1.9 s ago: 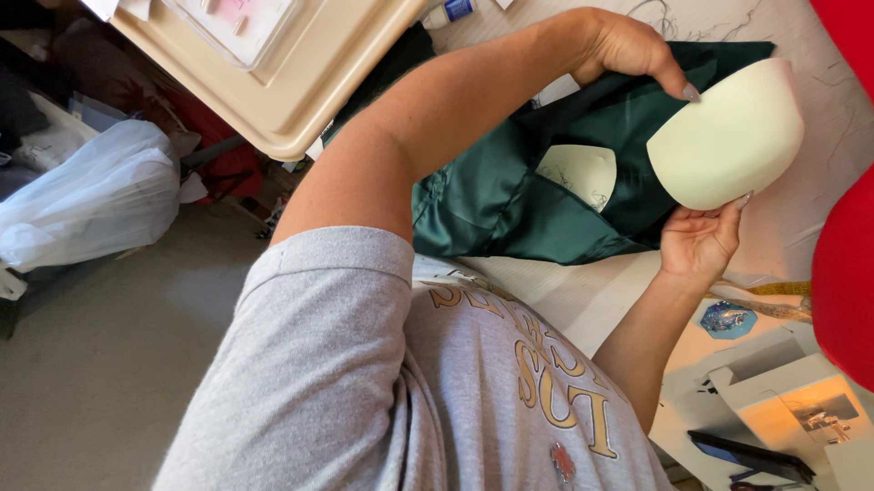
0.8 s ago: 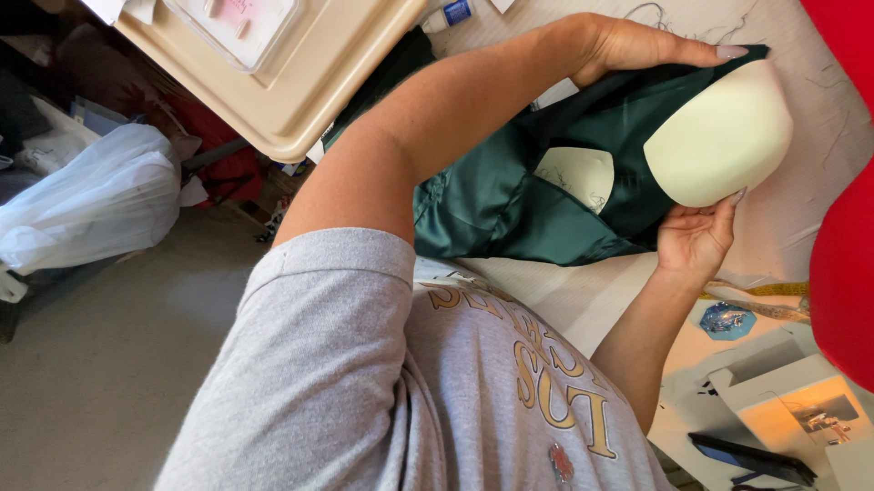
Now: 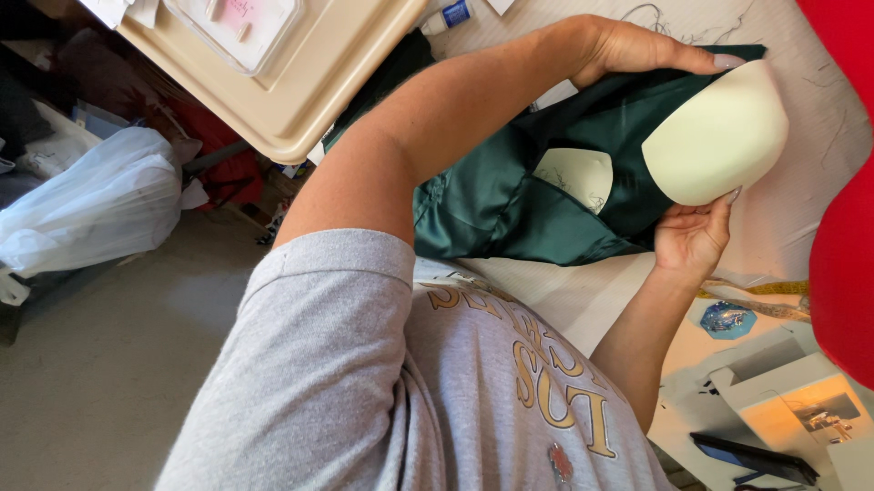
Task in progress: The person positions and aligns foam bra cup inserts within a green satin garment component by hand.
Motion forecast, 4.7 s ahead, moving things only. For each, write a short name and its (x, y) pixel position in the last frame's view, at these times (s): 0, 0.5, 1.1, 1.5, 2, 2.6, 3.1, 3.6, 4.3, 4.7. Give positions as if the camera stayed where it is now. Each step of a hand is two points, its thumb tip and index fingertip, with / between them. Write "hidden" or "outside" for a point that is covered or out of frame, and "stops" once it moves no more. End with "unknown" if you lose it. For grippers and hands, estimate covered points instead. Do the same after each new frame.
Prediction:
cream foam bra cup: (717, 132) (717, 134) (718, 134) (718, 133) (718, 133) (742, 144) (744, 145) (750, 137) (743, 130) (699, 107)
left hand: (731, 67)/(710, 114) (734, 69)/(712, 117) (694, 118)/(688, 129) (687, 124)/(680, 121) (682, 125)/(678, 120) (667, 148)/(690, 130) (606, 164)/(674, 108) (615, 142)/(655, 75) (610, 142)/(642, 69) (606, 141)/(637, 100)
right hand: (734, 193)/(727, 170) (732, 192)/(725, 172) (730, 192)/(722, 171) (730, 190)/(721, 170) (730, 192)/(723, 168) (751, 206)/(768, 188) (748, 209)/(769, 194) (758, 203)/(772, 186) (751, 196)/(756, 177) (694, 185)/(693, 168)

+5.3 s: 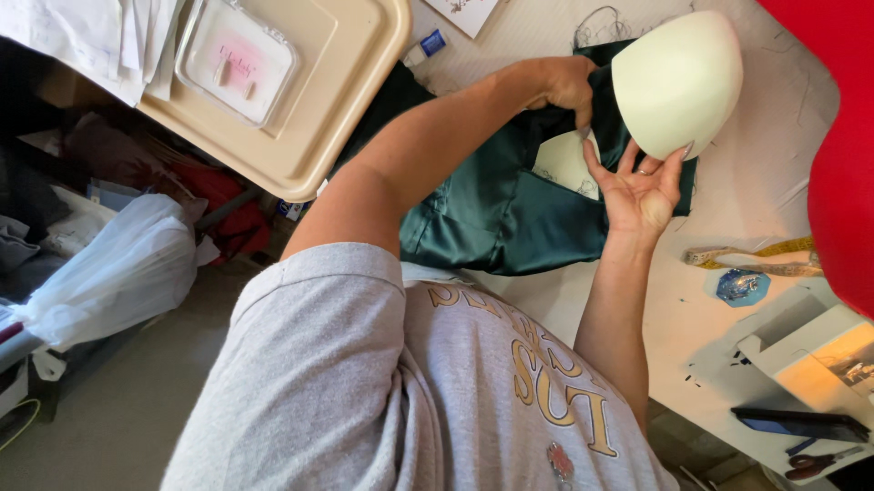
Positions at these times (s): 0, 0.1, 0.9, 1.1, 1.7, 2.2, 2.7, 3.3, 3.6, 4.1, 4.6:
cream foam bra cup: (677, 85) (675, 81) (732, 58) (751, 122) (706, 122) (694, 118) (708, 115) (683, 118) stops
left hand: (585, 137)/(599, 85) (584, 136)/(601, 104) (587, 134)/(594, 79) (585, 136)/(600, 102) (587, 136)/(602, 87) (587, 135)/(607, 89) (585, 136)/(602, 87) (585, 135)/(606, 93) (587, 135)/(611, 98) (585, 135)/(613, 108) (590, 136)/(611, 105)
right hand: (683, 149)/(681, 137) (683, 146)/(682, 134) (713, 119)/(721, 96) (743, 189)/(770, 151) (708, 177)/(722, 145) (704, 167)/(719, 140) (714, 172)/(725, 143) (700, 169)/(711, 138) stops

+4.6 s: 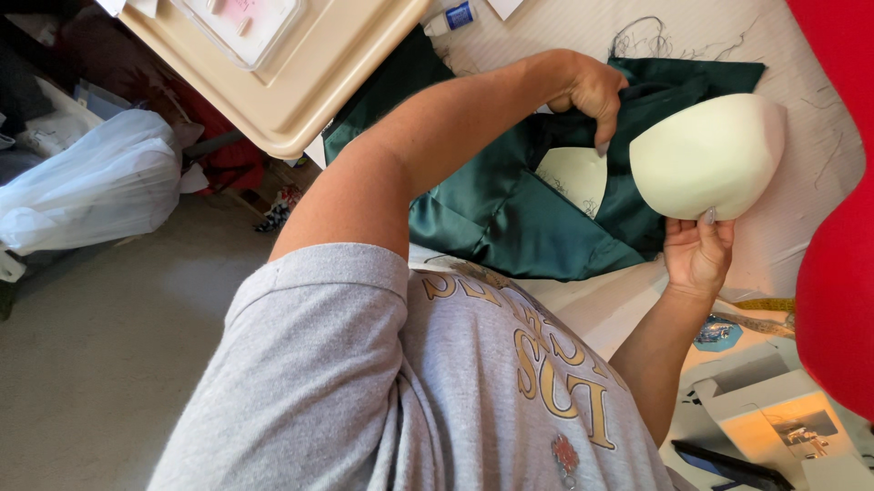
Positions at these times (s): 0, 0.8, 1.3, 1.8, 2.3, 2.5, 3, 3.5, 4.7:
cream foam bra cup: (707, 157) (722, 162) (716, 163) (714, 165) (712, 165) (710, 164) (709, 163) (709, 162) (745, 165)
dark green satin garment: (552, 203) (554, 204) (555, 204) (555, 204) (553, 204) (553, 203) (551, 202) (550, 201) (565, 218)
left hand: (603, 155)/(633, 126) (642, 130)/(641, 129) (666, 125)/(658, 136) (663, 125)/(656, 135) (657, 147)/(657, 142) (650, 155)/(650, 102) (650, 158)/(655, 117) (647, 160)/(656, 123) (671, 165)/(665, 140)
right hand: (705, 210)/(727, 185) (716, 220)/(736, 187) (715, 219)/(736, 185) (711, 220)/(733, 189) (710, 218)/(730, 189) (710, 218)/(731, 188) (708, 217)/(730, 188) (709, 216)/(730, 185) (680, 296)/(691, 292)

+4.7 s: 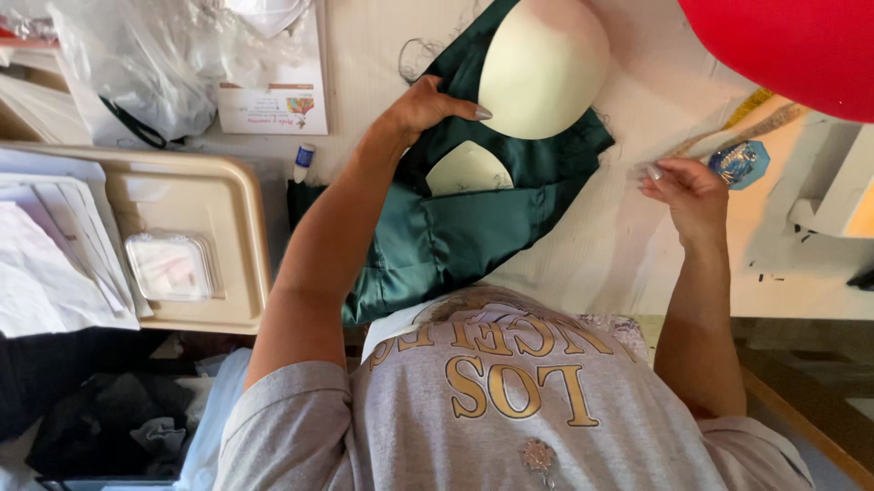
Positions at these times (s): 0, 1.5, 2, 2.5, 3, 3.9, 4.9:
right hand: (652, 172)/(659, 162) (672, 158)/(678, 153) (650, 166)/(663, 159) (641, 162)/(640, 163) (651, 168)/(650, 163) (524, 136)/(508, 128) (503, 144)/(504, 139)

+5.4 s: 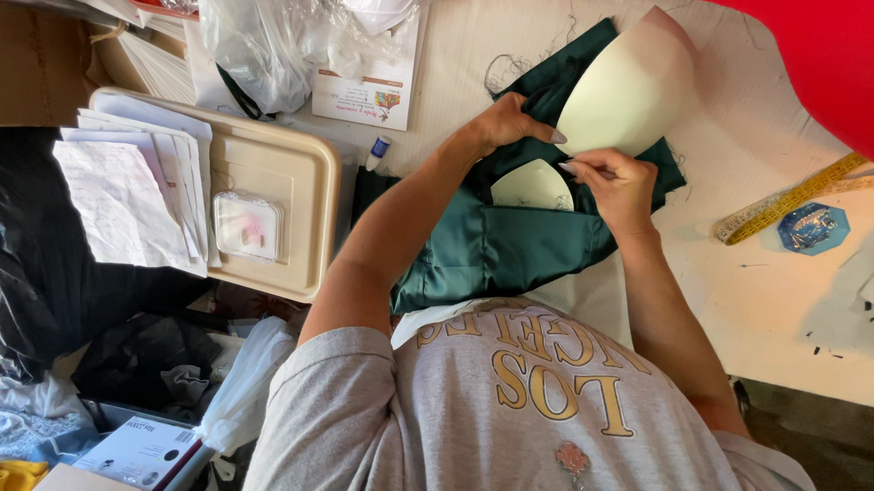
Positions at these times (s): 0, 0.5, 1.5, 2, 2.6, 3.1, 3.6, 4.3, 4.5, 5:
left hand: (571, 144)/(557, 132) (575, 144)/(559, 132) (572, 144)/(560, 129) (569, 141)/(565, 124) (569, 137)/(565, 125) (568, 140)/(564, 126) (568, 139)/(563, 127) (568, 141)/(563, 129) (570, 142)/(565, 128) (562, 129)/(556, 109)
right hand: (567, 163)/(575, 153) (567, 159)/(576, 151) (575, 161)/(569, 153) (577, 160)/(570, 151) (577, 159)/(570, 152) (580, 159)/(573, 152) (576, 156)/(586, 149) (572, 154)/(596, 155) (573, 151)/(596, 155) (588, 157)/(607, 156)

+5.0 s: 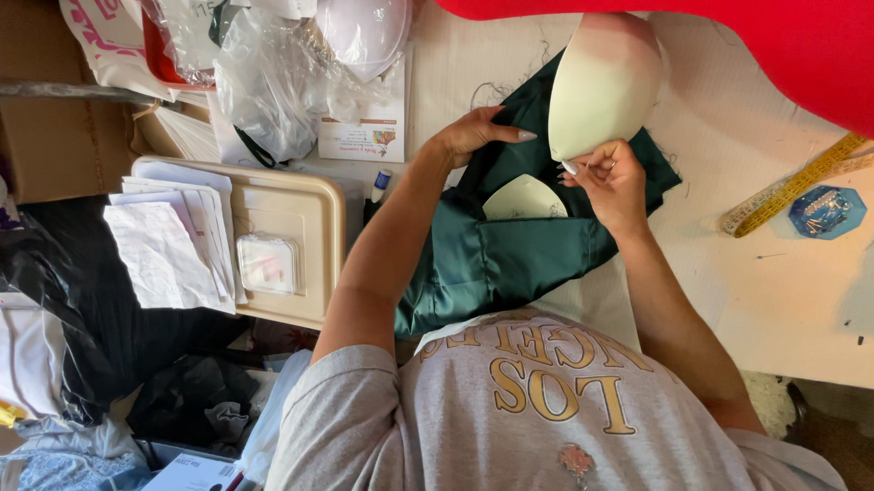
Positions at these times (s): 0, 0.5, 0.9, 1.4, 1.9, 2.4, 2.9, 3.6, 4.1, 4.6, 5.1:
cream foam bra cup: (604, 83) (595, 86) (589, 89) (595, 104) (624, 100) (596, 103) (596, 107) (596, 106) (598, 101) stops
left hand: (539, 141)/(534, 123) (565, 151)/(552, 139) (535, 125)/(536, 140) (529, 152)/(541, 147) (533, 134)/(539, 139) (531, 130)/(552, 131) (530, 134)/(551, 134) (538, 135)/(554, 135) stops
right hand: (574, 164)/(593, 161) (560, 171)/(576, 164) (692, 170)/(709, 165) (622, 119)/(631, 123) (662, 155)/(651, 146) (651, 151)/(641, 139) (653, 153)/(644, 141) (651, 151)/(645, 144) stops

